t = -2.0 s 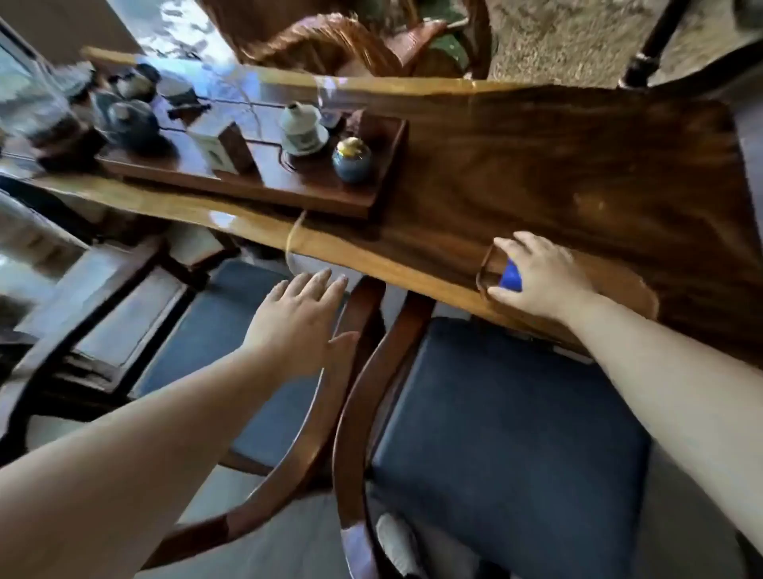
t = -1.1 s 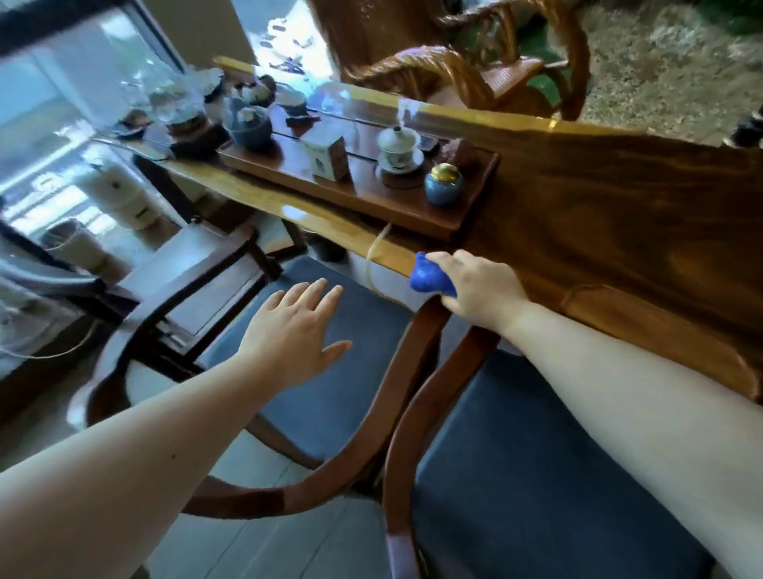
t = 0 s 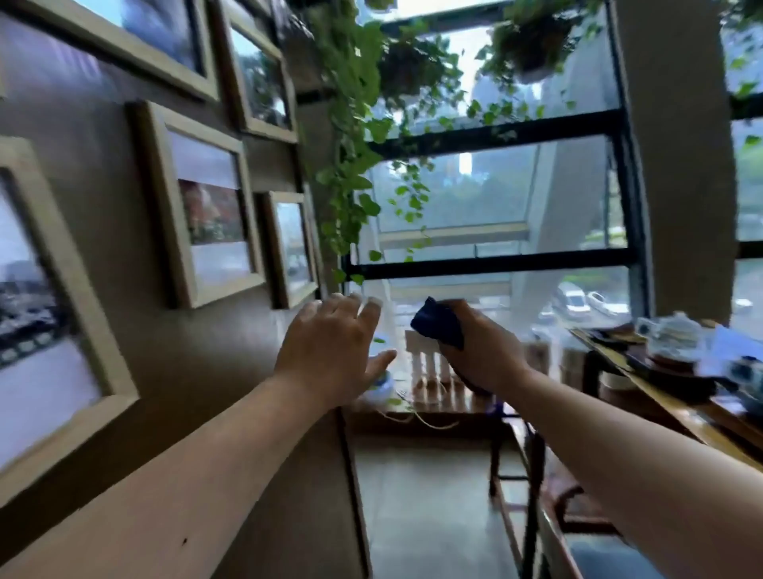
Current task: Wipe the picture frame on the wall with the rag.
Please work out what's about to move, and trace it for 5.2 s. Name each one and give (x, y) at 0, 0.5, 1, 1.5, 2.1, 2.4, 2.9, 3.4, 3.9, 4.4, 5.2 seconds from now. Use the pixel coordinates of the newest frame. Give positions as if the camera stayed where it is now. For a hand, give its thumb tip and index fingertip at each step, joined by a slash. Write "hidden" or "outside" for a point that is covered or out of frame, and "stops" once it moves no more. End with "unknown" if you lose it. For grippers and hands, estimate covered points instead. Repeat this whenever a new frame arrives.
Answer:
blue rag: (438, 324) (328, 240) (219, 169) (242, 185) (240, 212) (223, 221) (213, 257) (252, 262) (226, 155) outside outside
left hand: (394, 353)/(372, 302) (286, 263)/(258, 215) (201, 204)/(175, 112) (197, 213)/(166, 111) (195, 213)/(171, 114) (194, 214)/(170, 113) (194, 216)/(170, 113) (194, 217)/(169, 114) (190, 124)/(151, 15) (143, 15)/outside (93, 29)/outside
right hand: (439, 341)/(441, 304) (316, 246)/(323, 216) (214, 175)/(212, 134) (245, 192)/(242, 164) (239, 222)/(234, 192) (228, 236)/(219, 206) (223, 282)/(205, 249) (262, 278)/(250, 259) (232, 166)/(223, 130) outside outside

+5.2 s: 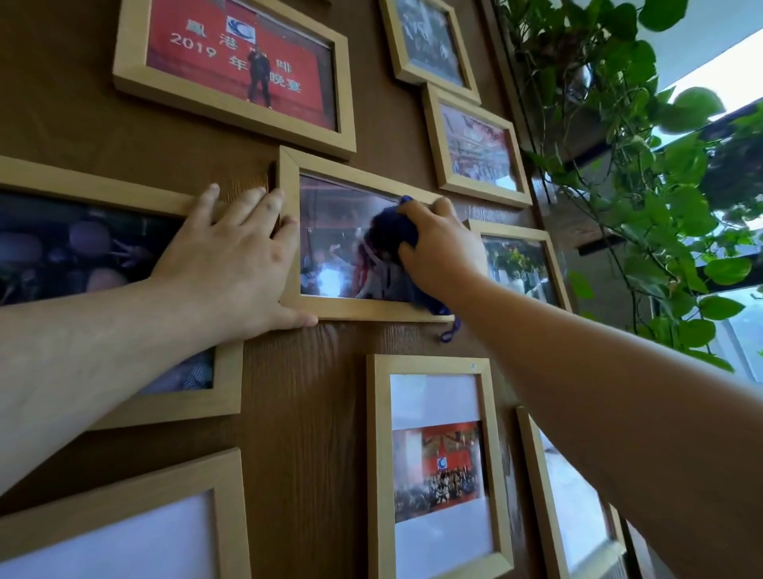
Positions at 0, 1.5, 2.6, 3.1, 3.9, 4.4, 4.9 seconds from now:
blue rag: (396, 236) (357, 276) (180, 221) outside outside outside (59, 360)
left hand: (323, 316)/(295, 208) (324, 316)/(294, 209) outside outside outside outside outside
right hand: (402, 242)/(401, 208) (369, 302)/(349, 265) (181, 238)/(167, 174) outside outside outside (77, 403)/(42, 342)

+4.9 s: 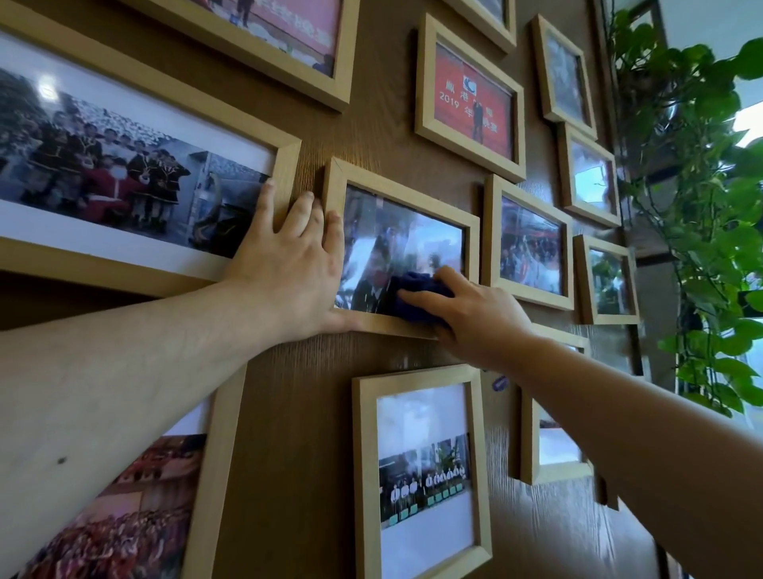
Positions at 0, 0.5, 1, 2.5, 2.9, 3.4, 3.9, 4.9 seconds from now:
blue rag: (416, 298) (469, 309) (483, 415) (466, 461) (412, 513) (415, 565) (459, 555) (663, 517)
left hand: (375, 317)/(335, 200) (376, 316)/(333, 209) (396, 477)/(392, 357) (381, 474)/(395, 370) (380, 474)/(395, 372) (380, 474)/(393, 372) (378, 473)/(394, 372) (622, 561)/(601, 481)
right hand: (427, 323)/(405, 288) (472, 324)/(462, 292) (479, 418)/(483, 380) (456, 473)/(458, 441) (409, 547)/(406, 501) outside/(404, 544) outside/(446, 544) (665, 538)/(646, 475)

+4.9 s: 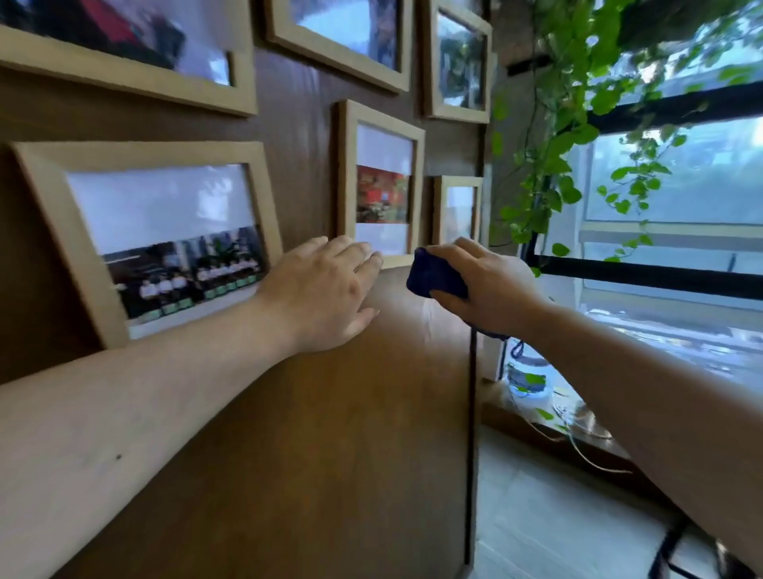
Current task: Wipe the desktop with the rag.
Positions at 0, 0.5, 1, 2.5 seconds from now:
blue rag: (434, 276) (592, 332) outside hidden
left hand: (382, 310)/(381, 251) (516, 348)/(523, 290) outside unknown
right hand: (432, 291)/(428, 244) (589, 349)/(594, 296) outside unknown

